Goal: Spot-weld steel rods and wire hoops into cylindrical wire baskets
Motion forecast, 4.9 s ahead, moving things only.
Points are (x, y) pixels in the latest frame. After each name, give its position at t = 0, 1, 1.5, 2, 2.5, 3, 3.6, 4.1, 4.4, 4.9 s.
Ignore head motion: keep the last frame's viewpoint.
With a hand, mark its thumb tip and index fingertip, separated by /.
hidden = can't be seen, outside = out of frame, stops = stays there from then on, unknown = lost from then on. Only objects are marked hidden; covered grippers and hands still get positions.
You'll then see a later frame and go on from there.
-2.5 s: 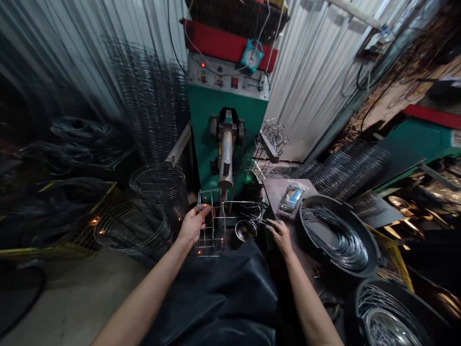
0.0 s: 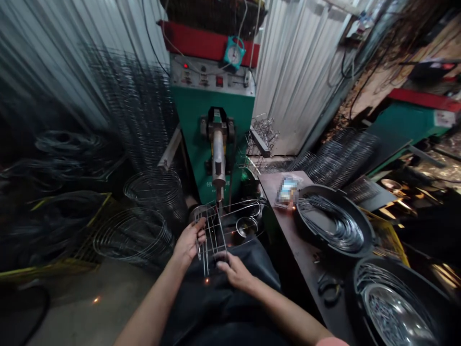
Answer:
cylindrical wire basket with hoop handle: (215, 235) (215, 257) (212, 242) (210, 228) (212, 221) (214, 221) (213, 219) (213, 215) stops
left hand: (208, 217)/(204, 221) (205, 269)/(200, 259) (209, 234)/(202, 231) (207, 217)/(200, 212) (210, 208)/(204, 205) (211, 207)/(206, 206) (208, 206)/(201, 205) (208, 203)/(202, 201) (209, 201)/(202, 199) (210, 198)/(202, 198)
right hand: (218, 261)/(213, 259) (241, 231)/(237, 235) (232, 225)/(233, 226) (225, 210)/(227, 212) (226, 202)/(229, 205) (228, 206)/(230, 199) (236, 208)/(241, 209) (230, 200)/(236, 203) (229, 198)/(236, 201) (229, 195)/(235, 198)

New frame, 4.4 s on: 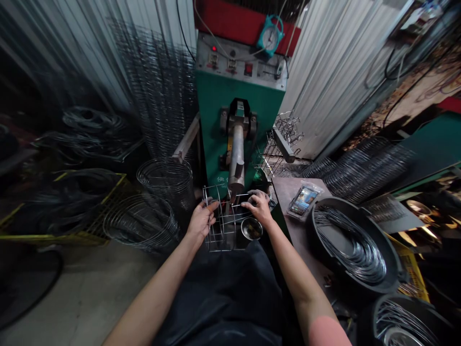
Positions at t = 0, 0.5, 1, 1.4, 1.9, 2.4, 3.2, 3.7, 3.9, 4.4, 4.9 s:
cylindrical wire basket with hoop handle: (224, 217) (223, 215) (225, 219) (222, 223) (207, 252) (209, 331) (218, 314) (218, 312) (218, 311) (221, 301) (221, 294)
left hand: (220, 203)/(212, 199) (221, 200)/(213, 198) (222, 201)/(213, 199) (218, 208)/(212, 205) (174, 240)/(179, 226) (214, 239)/(218, 217) (214, 225)/(214, 219) (217, 221)/(219, 214) (214, 225)/(221, 215) (217, 214)/(227, 207) unknown
right hand: (241, 202)/(248, 205) (241, 198)/(247, 203) (242, 199)/(248, 203) (242, 209)/(247, 207) (271, 247)/(272, 239) (246, 229)/(241, 219) (241, 219)/(238, 217) (241, 219)/(235, 214) (241, 219)/(235, 213) (244, 212)/(238, 206) (244, 210)/(238, 204)

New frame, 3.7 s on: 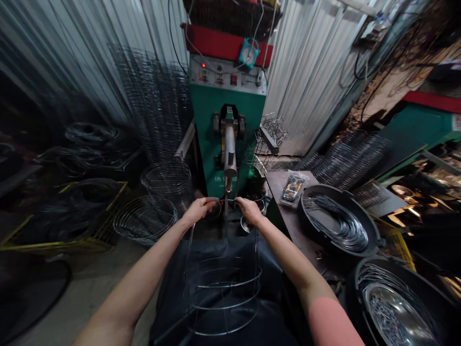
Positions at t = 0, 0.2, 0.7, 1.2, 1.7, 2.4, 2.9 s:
cylindrical wire basket with hoop handle: (224, 277) (224, 276) (226, 269) (226, 265) (226, 265) (223, 264) (224, 262)
right hand: (238, 204)/(232, 201) (238, 204)/(232, 201) (240, 198)/(234, 194) (240, 196)/(235, 192) (238, 195)/(235, 193) (237, 193)/(238, 197) (247, 202)/(246, 205)

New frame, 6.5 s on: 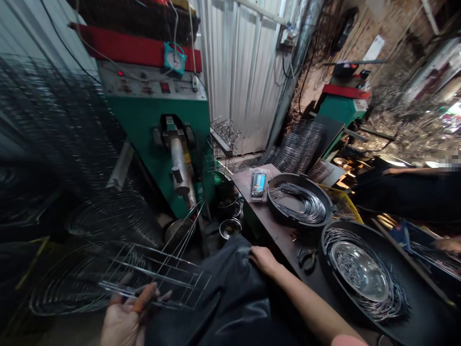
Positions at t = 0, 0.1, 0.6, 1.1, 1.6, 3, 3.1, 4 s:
cylindrical wire basket with hoop handle: hidden (162, 270) (169, 267) (168, 270) (165, 269) (173, 261) (172, 261) (171, 254)
short steel rod: (250, 250) (250, 249) (206, 220) (201, 224) (209, 230) (197, 215) (196, 215) hidden
right hand: (251, 257)/(251, 258) (250, 253)/(251, 254) (206, 220)/(208, 227) (200, 223)/(204, 231) (208, 227)/(211, 234) (197, 213)/(199, 220) (196, 212)/(198, 219) (197, 243)/(195, 245)

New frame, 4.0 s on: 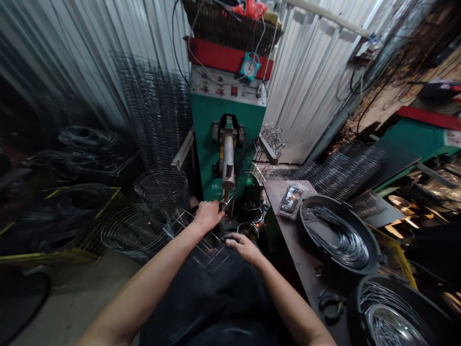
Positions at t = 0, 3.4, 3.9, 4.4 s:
cylindrical wire basket with hoop handle: (202, 240) hidden hidden (196, 275)
short steel rod: hidden (271, 269) (274, 279) (275, 267)
right hand: (226, 239)/(223, 240) (273, 270)/(270, 273) (276, 280)/(274, 281) (275, 269)/(274, 271)

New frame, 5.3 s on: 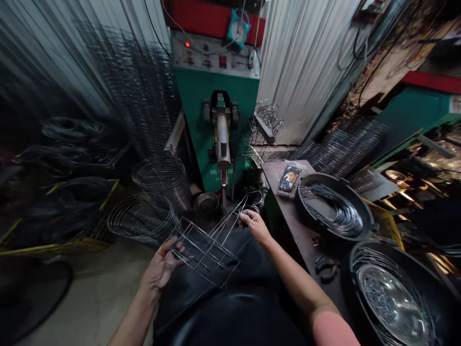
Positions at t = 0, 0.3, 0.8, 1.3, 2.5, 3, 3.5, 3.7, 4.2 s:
cylindrical wire basket with hoop handle: (207, 250) (208, 250) (206, 251) (205, 249) (205, 227) (204, 223) (203, 217) (202, 216) (201, 212)
short steel rod: (239, 213) (235, 212) (233, 213) (234, 212) (233, 197) (231, 193) (230, 187) (229, 187) hidden
left hand: (179, 250)/(174, 242) (175, 239)/(176, 238) (183, 261)/(185, 257) (196, 254)/(191, 251) (195, 226)/(189, 223) (195, 220)/(189, 219) (197, 213)/(191, 213) (197, 213)/(191, 212) (193, 209)/(188, 207)
right hand: (239, 213)/(241, 221) (234, 212)/(235, 218) (232, 212)/(232, 218) (234, 212)/(232, 219) (231, 196)/(232, 201) (229, 193)/(230, 198) (229, 187)/(229, 191) (229, 186)/(228, 190) (233, 181)/(232, 181)

